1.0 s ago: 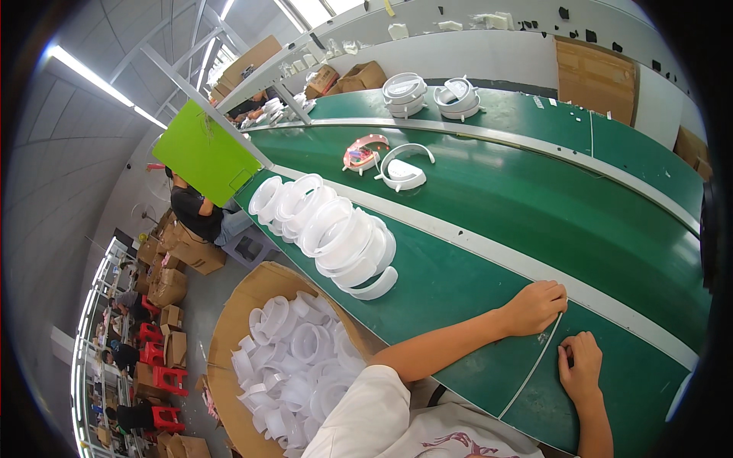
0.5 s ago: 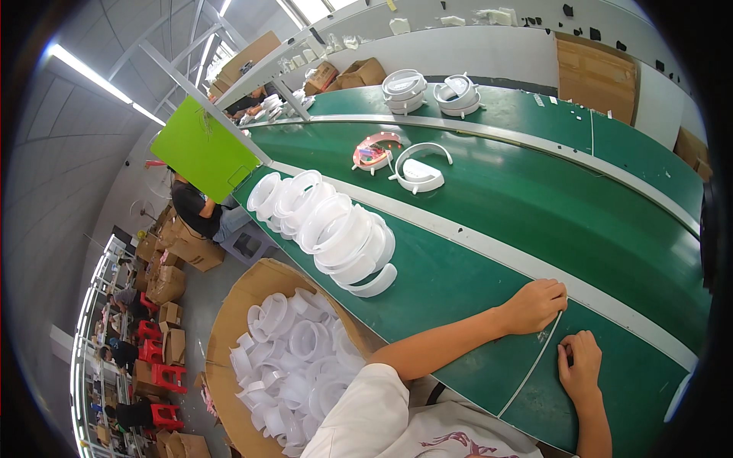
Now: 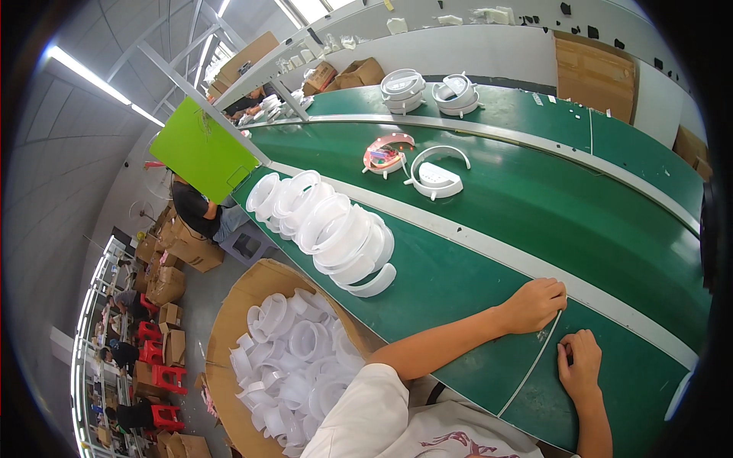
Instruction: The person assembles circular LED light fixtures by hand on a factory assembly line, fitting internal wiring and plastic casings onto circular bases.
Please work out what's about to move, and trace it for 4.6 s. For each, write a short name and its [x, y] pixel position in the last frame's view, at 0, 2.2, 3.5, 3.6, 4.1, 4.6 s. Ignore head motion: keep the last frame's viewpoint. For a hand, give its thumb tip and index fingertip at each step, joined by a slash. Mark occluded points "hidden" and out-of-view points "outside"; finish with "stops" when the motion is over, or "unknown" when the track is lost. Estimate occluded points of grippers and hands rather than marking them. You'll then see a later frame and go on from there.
C-shaped LED lamp base with battery and wiring: [387, 156] [387, 156] [522, 193] [527, 195] [548, 337] [542, 373]
white G-shaped casing with clock display: [438, 174] [438, 174] [586, 224] [591, 226] [647, 333] [626, 377]
left hand: [555, 310]/[557, 309] [555, 312]/[559, 310] [495, 219]/[499, 203] [501, 218]/[505, 205] [514, 374]/[522, 367] [435, 352]/[443, 343]
right hand: [562, 349]/[567, 348] [563, 349]/[567, 349] [569, 257]/[589, 219] [573, 259]/[592, 223] [627, 363]/[655, 325] [611, 406]/[639, 371]

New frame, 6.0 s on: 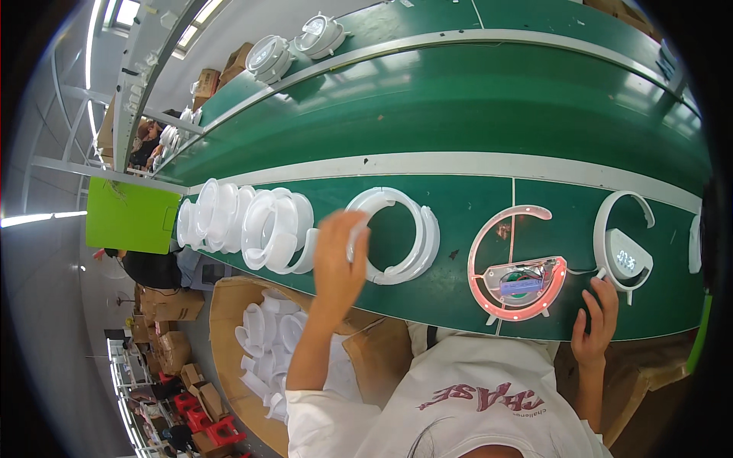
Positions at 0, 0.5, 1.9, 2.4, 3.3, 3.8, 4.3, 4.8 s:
C-shaped LED lamp base with battery and wiring: [517, 273] [517, 273] [517, 273] [517, 273] [521, 289] [519, 294] [516, 295] [513, 294]
translucent white C-shaped diffuser cover: [386, 235] [362, 204] [517, 292] [499, 301] [494, 297] [493, 302] [490, 296] [489, 292]
left hand: [367, 231]/[364, 215] [307, 191]/[316, 188] [469, 302]/[470, 243] [457, 297]/[463, 261] [461, 307]/[450, 269] [497, 365]/[501, 341] [462, 351]/[497, 336] [498, 361]/[508, 330]
right hand: [587, 312]/[590, 293] [587, 313]/[587, 298] [538, 356]/[529, 354] [521, 363]/[518, 358] [535, 340]/[529, 330] [545, 333]/[559, 309] [538, 337]/[544, 327] [537, 339]/[541, 329]

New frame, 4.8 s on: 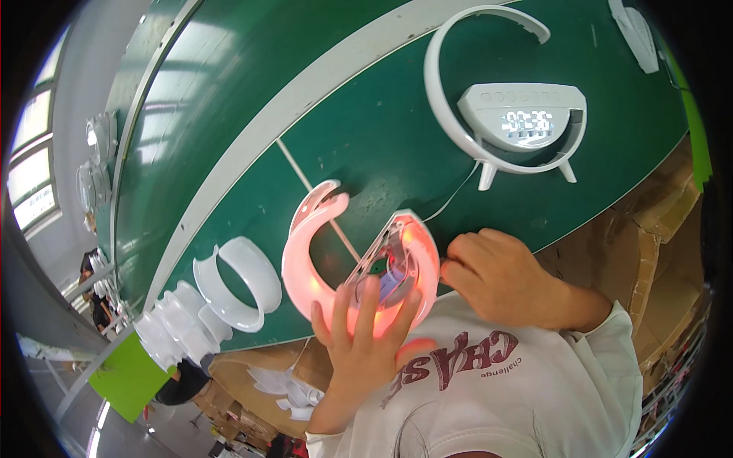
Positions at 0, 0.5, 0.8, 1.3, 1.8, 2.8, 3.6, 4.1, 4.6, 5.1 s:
C-shaped LED lamp base with battery and wiring: [380, 266] [370, 274] [375, 274] [388, 289] [395, 287] [389, 295] [379, 304] [402, 294] [403, 296] [401, 310]
translucent white C-shaped diffuser cover: [359, 271] [362, 264] [369, 263] [378, 278] [382, 275] [379, 283] [375, 288] [395, 281] [394, 284] [393, 295]
left hand: [427, 327]/[413, 295] [324, 298]/[290, 264] [328, 304]/[302, 261] [344, 326]/[293, 265] [329, 263]/[318, 199] [301, 273]/[332, 237] [307, 271]/[338, 232] [369, 297]/[341, 243] [347, 279]/[330, 231] [346, 283]/[325, 237]
right hand: [457, 284]/[454, 274] [428, 287]/[436, 225] [436, 279]/[442, 210] [455, 279]/[446, 203] [448, 289]/[446, 210] [446, 268]/[435, 221] [405, 278]/[386, 260] [383, 272]/[349, 171] [388, 249]/[379, 213] [375, 292]/[350, 236]

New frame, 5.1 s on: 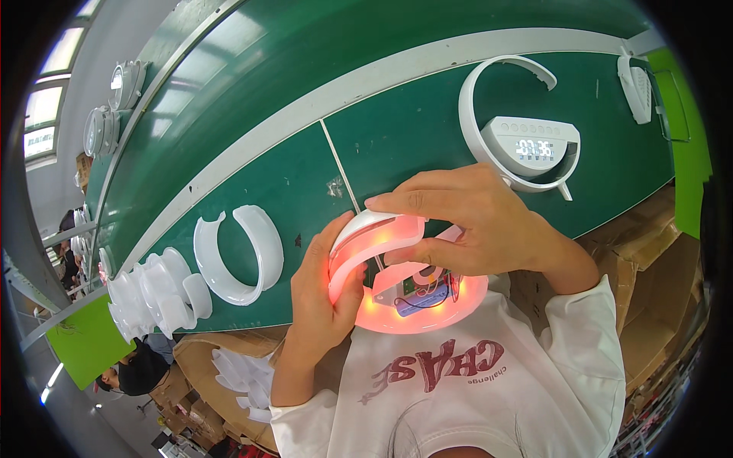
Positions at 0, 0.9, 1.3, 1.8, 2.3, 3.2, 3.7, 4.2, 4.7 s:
C-shaped LED lamp base with battery and wiring: [416, 284] [372, 267] [407, 243] [411, 236] [403, 245] [432, 210] [445, 203] [425, 206] [419, 204]
translucent white C-shaped diffuser cover: [404, 275] [354, 260] [390, 234] [394, 226] [388, 238] [414, 204] [431, 194] [409, 201] [403, 201]
left hand: [355, 266]/[346, 216] [356, 259]/[340, 213] [392, 304]/[399, 286] [438, 320]/[449, 307] [443, 316]/[451, 309] [423, 263]/[432, 241] [420, 249]/[424, 231] [426, 240]/[420, 221] [426, 234]/[423, 219]
right hand: [395, 263]/[382, 209] [521, 256]/[513, 228] [454, 276]/[469, 225] [445, 284]/[465, 228] [453, 272]/[461, 218] [460, 247]/[454, 210] [449, 234]/[437, 212] [451, 234]/[439, 215] [451, 236]/[441, 218]

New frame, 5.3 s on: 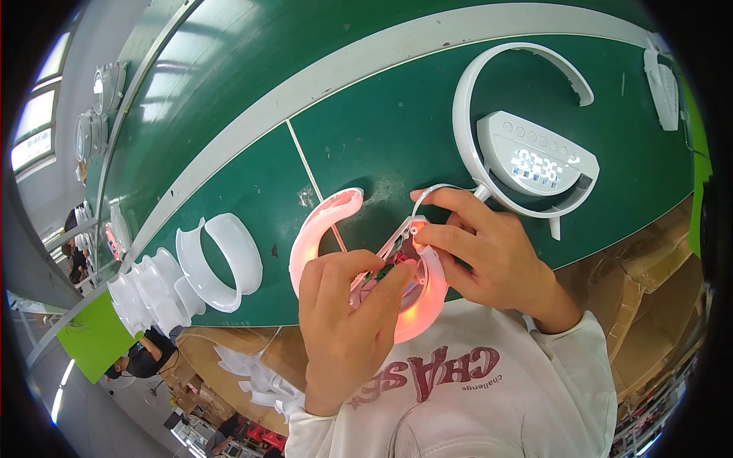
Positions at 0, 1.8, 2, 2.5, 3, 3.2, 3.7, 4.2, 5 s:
C-shaped LED lamp base with battery and wiring: [387, 270] [390, 274] [386, 273] [301, 184] hidden hidden hidden hidden hidden
white G-shaped casing with clock display: [528, 142] [521, 146] [518, 144] outside outside hidden hidden hidden hidden
translucent white C-shaped diffuser cover: [368, 268] [314, 342] [308, 342] [242, 215] [171, 20] stops
C-shaped LED lamp base with battery and wiring: [112, 240] [112, 240] [112, 240] [112, 240] [112, 240] [112, 240] [125, 202] [122, 178] [348, 201]
white G-shaped casing with clock display: [121, 227] [121, 227] [121, 227] [121, 227] [121, 227] [121, 227] [135, 181] [161, 114] [506, 86]
left hand: [392, 288]/[401, 263] [347, 308]/[320, 256] [344, 303]/[322, 256] [274, 196]/[267, 158] [215, 59]/[217, 53] [138, 170]/[130, 162] [139, 206]/[141, 205] [153, 180]/[150, 176] [288, 209]/[290, 193]
right hand: [430, 253]/[422, 234] [525, 200]/[526, 139] [529, 193]/[525, 135] [476, 44]/outside outside outside [194, 172]/[174, 171] [219, 111]/[215, 106] [482, 261]/[464, 247]

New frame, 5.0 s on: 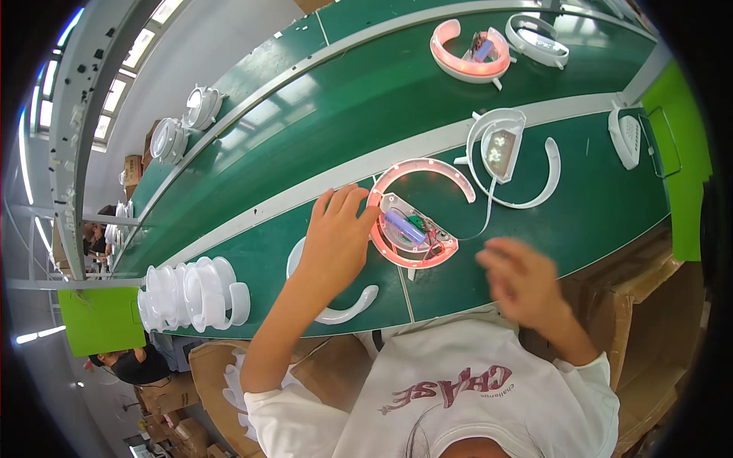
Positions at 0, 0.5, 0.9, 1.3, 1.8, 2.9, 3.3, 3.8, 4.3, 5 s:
C-shaped LED lamp base with battery and wiring: [417, 220] [404, 241] [399, 251] [395, 259] [400, 261] stops
left hand: [370, 227]/[376, 215] [382, 289]/[375, 273] [291, 262]/[290, 245] [432, 272]/[437, 255] [430, 271]/[433, 255] [403, 237]/[412, 228] [407, 236]/[412, 226] [410, 235]/[417, 224] [412, 253]/[418, 231] [415, 256]/[420, 232]
right hand: [499, 273]/[486, 251] [452, 290]/[453, 268] [426, 309]/[423, 287] [441, 304]/[441, 289] [441, 309]/[439, 292] [433, 252]/[440, 238] [441, 252]/[437, 236] [430, 248]/[425, 242] [443, 257]/[431, 249] [450, 264]/[437, 254]

